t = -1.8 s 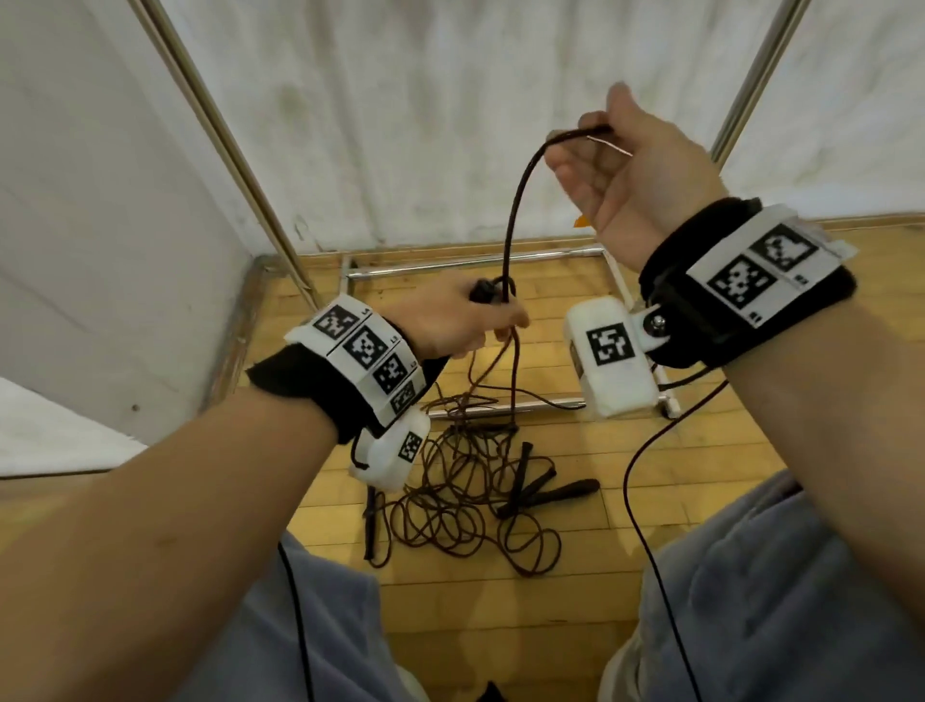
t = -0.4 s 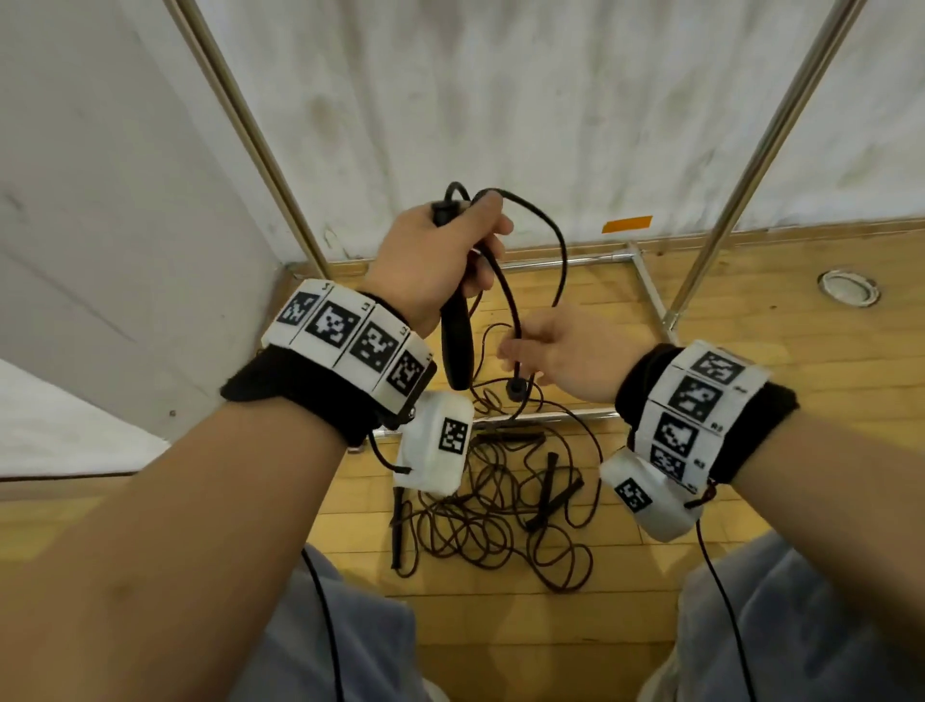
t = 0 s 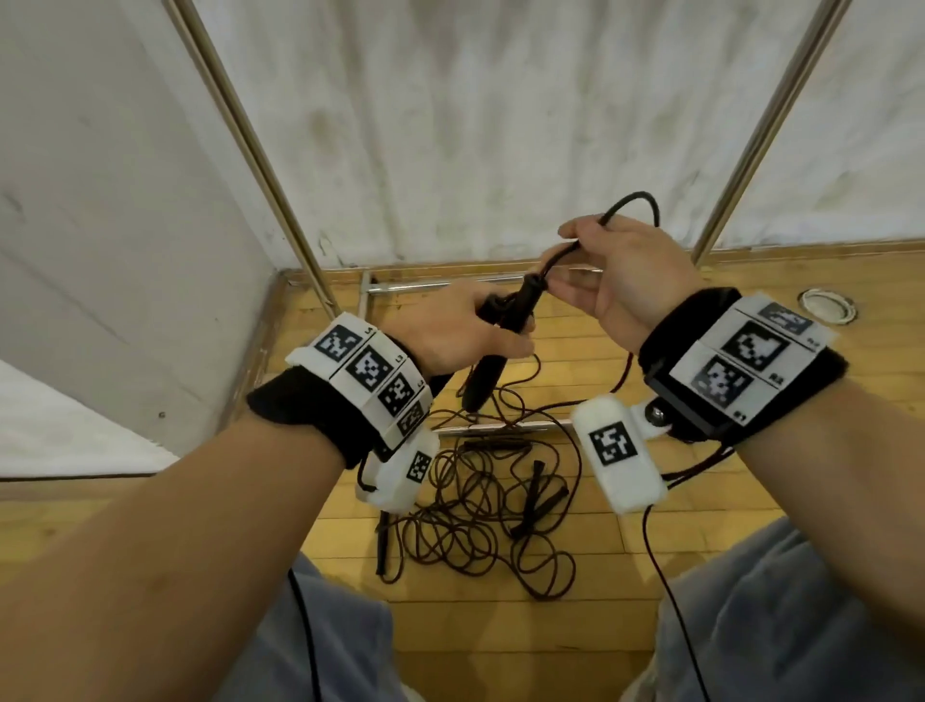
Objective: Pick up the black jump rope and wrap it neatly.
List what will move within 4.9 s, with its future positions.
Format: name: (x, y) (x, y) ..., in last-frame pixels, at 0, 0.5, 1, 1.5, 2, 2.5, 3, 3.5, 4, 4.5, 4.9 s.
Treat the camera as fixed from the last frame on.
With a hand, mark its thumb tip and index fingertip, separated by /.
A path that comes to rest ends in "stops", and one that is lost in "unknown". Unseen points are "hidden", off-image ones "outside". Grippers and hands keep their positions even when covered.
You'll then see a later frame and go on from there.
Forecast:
black jump rope: (504, 321) (519, 299) (516, 253) (494, 192) (467, 187) (444, 184) (384, 174) (458, 299) (458, 335) (512, 330) (514, 252)
left hand: (532, 345)/(534, 333) (506, 329)/(523, 321) (519, 294)/(518, 288) (508, 248)/(497, 237) (503, 221)/(487, 220) (466, 205)/(474, 217) (407, 202)/(399, 197) (483, 341)/(446, 324) (425, 356)/(431, 333) (491, 344)/(509, 328) (521, 283)/(520, 278)
right hand: (576, 219)/(560, 231) (534, 238)/(529, 305) (576, 151)/(604, 202) (597, 150)/(570, 212) (527, 243)/(507, 281) (473, 311)/(457, 335) (484, 306)/(521, 345) (486, 267)/(490, 288) (494, 309)/(502, 332) (533, 247)/(562, 286) (538, 258)/(534, 274)

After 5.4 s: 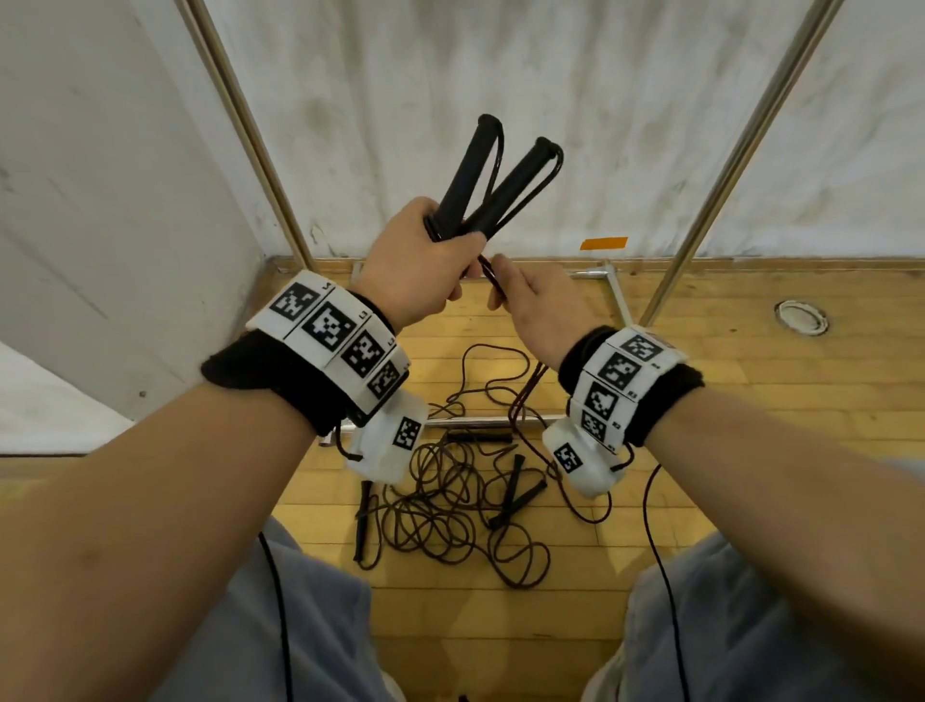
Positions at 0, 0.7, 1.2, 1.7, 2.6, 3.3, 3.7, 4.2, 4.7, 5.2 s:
black jump rope: (468, 214) (476, 247) (479, 241) (476, 252) (472, 330) (533, 283) (504, 235) (488, 212) (470, 273) (463, 310)
left hand: (482, 237)/(464, 225) (466, 278)/(450, 257) (476, 279)/(457, 253) (471, 295)/(461, 268) (442, 338)/(441, 316) (514, 312)/(516, 275) (499, 271)/(497, 248) (494, 242)/(482, 225) (448, 295)/(450, 273) (451, 318)/(437, 317)
right hand: (495, 248)/(491, 306) (470, 266)/(480, 317) (502, 285)/(508, 330) (487, 308)/(501, 352) (498, 301)/(515, 316) (544, 260)/(552, 265) (505, 258)/(508, 305) (487, 288)/(474, 312) (469, 289)/(480, 335) (500, 273)/(524, 317)

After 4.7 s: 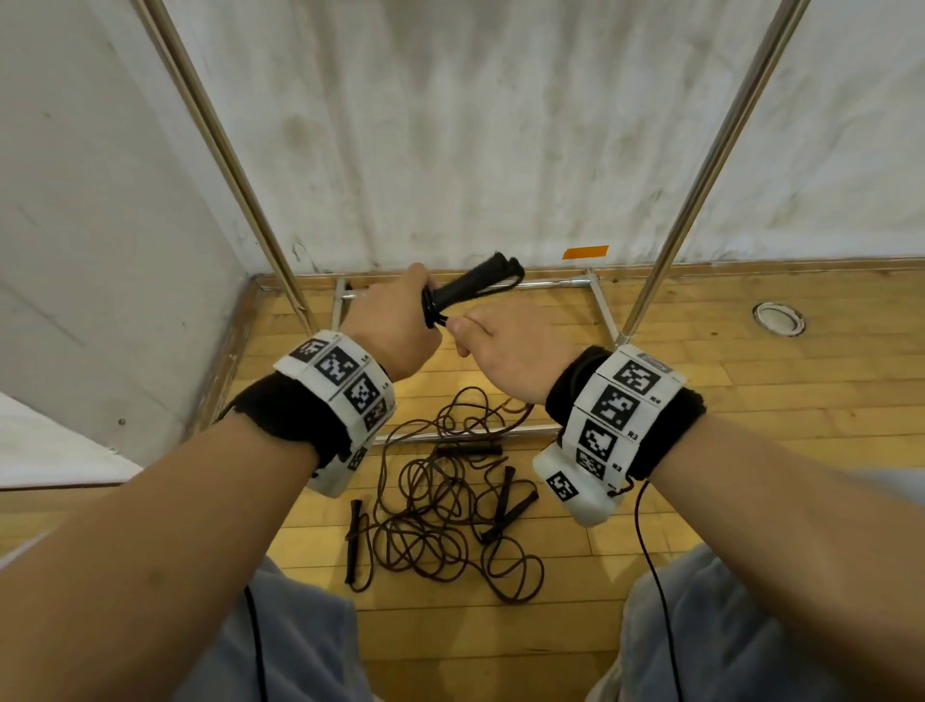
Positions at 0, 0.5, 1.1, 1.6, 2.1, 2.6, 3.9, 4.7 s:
black jump rope: (451, 292) (445, 329) (505, 341) (491, 272) (492, 257) (412, 236) (504, 351) (495, 342)
left hand: (430, 315)/(432, 292) (435, 337)/(420, 336) (486, 354)/(496, 332) (488, 297)/(488, 252) (493, 282)/(490, 277) (423, 252)/(412, 241) (490, 363)/(482, 359) (487, 356)/(488, 348)
right hand: (449, 310)/(462, 355) (480, 293)/(505, 337) (519, 260)/(530, 301) (492, 285)/(510, 315) (504, 300)/(496, 307) (470, 307)/(474, 329) (495, 286)/(526, 317) (506, 287)/(528, 320)

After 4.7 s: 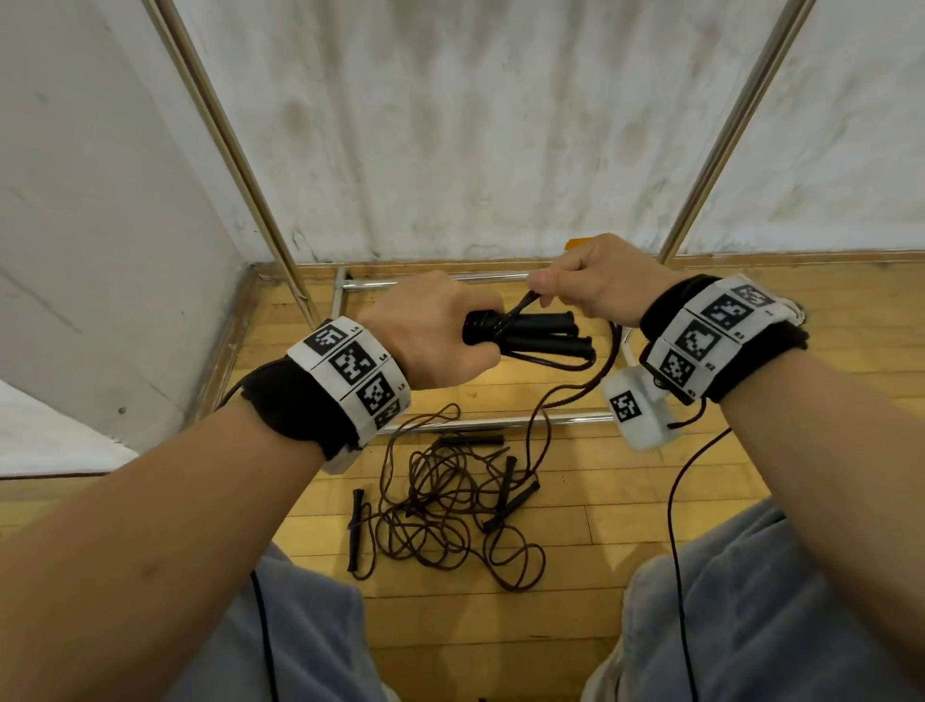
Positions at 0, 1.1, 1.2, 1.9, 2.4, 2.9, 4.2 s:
black jump rope: (503, 330) (507, 249) (498, 239) (460, 256) (459, 283) (505, 320) (490, 223)
left hand: (496, 344)/(496, 336) (512, 249)/(497, 248) (499, 237)/(483, 241) (464, 260)/(455, 254) (456, 294)/(440, 272) (529, 347)/(519, 308) (506, 234)/(494, 208)
right hand: (515, 275)/(536, 308) (482, 314)/(472, 319) (480, 302)/(465, 303) (504, 296)/(521, 334) (484, 300)/(501, 344) (502, 273)/(513, 305) (499, 263)/(480, 284)

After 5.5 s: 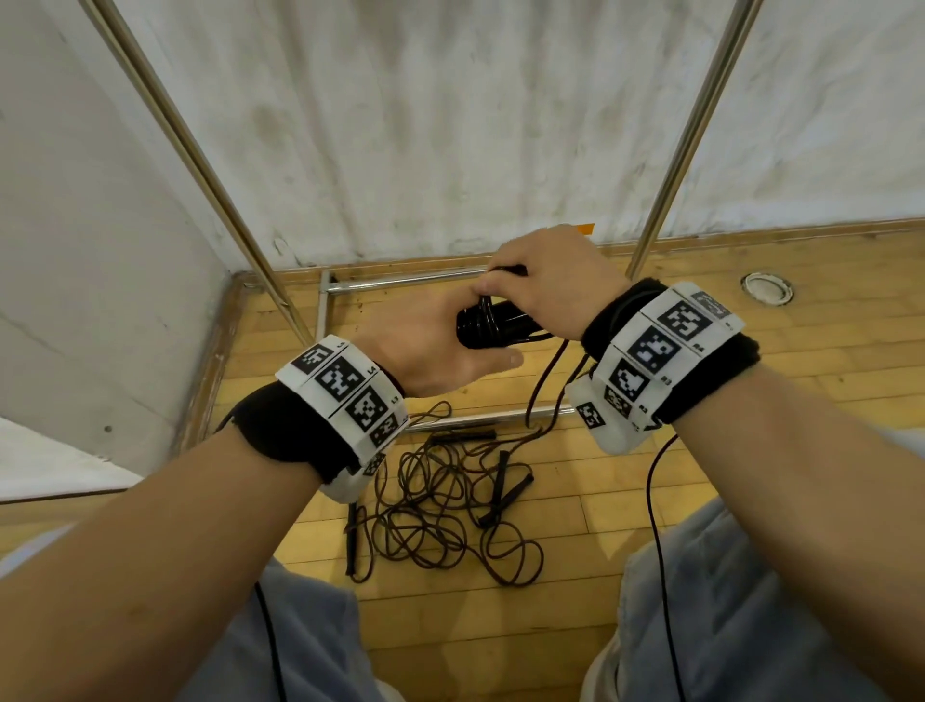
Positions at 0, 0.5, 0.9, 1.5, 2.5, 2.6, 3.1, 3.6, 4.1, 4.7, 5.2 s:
black jump rope: (488, 324) (487, 294) (450, 246) (424, 259) (481, 328) (481, 323) (476, 303) (442, 264) (414, 256) (466, 318) (472, 298)
left hand: (516, 347)/(504, 306) (504, 319)/(484, 298) (466, 256)/(447, 251) (434, 269)/(424, 245) (516, 356)/(501, 317) (516, 345)/(499, 311) (498, 330)/(493, 296) (464, 279)/(440, 256) (430, 270)/(402, 241) (473, 336)/(474, 300) (498, 322)/(492, 273)
right hand: (471, 272)/(487, 295) (494, 257)/(488, 268) (466, 285)/(462, 294) (460, 299)/(473, 324) (468, 291)/(480, 312) (466, 289)/(477, 310) (477, 254)/(479, 264) (462, 283)/(455, 303) (460, 303)/(467, 326) (461, 281)/(475, 299) (481, 248)/(486, 256)

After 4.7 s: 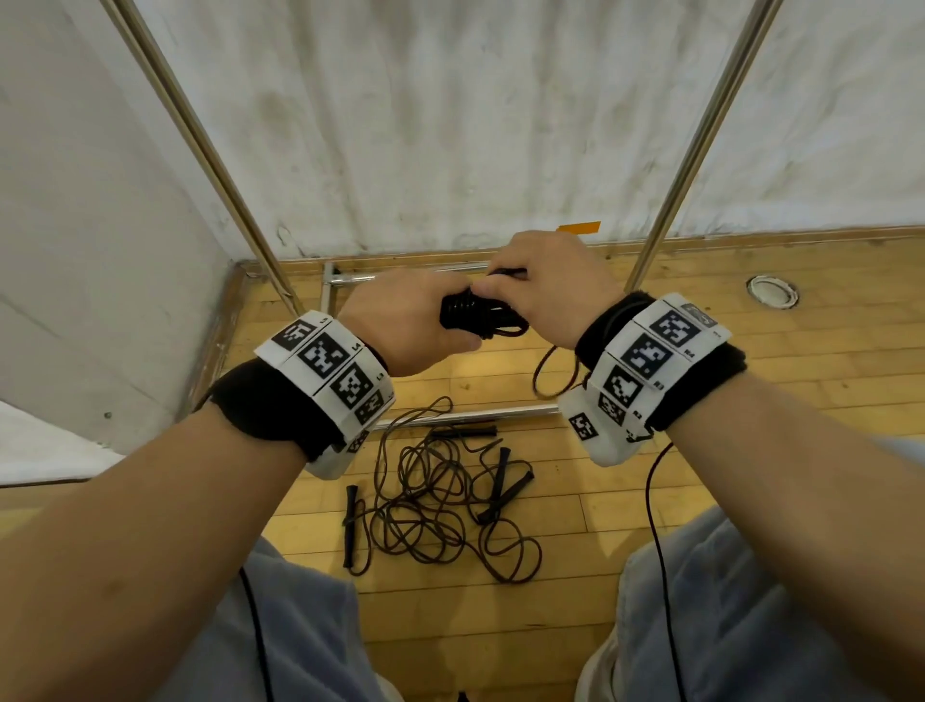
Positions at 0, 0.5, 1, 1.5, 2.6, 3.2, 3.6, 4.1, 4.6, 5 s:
black jump rope: (474, 313) (481, 292) (456, 256) (421, 271) (478, 262) (469, 252) (440, 262) (442, 279) (444, 265) (443, 271)
left hand: (480, 331)/(482, 295) (508, 317)/(502, 267) (481, 277)/(466, 256) (437, 286)/(412, 266) (497, 272)/(485, 252) (486, 261)/(460, 246) (475, 271)/(462, 245) (456, 268)/(446, 219) (479, 257)/(456, 212) (479, 276)/(454, 239)
right hand: (470, 274)/(484, 293) (492, 241)/(497, 250) (477, 278)/(463, 274) (465, 304)/(478, 323) (503, 261)/(480, 257) (499, 281)/(485, 305) (490, 259)/(476, 283) (486, 263)/(464, 280) (494, 244)/(471, 254) (486, 260)/(469, 267)

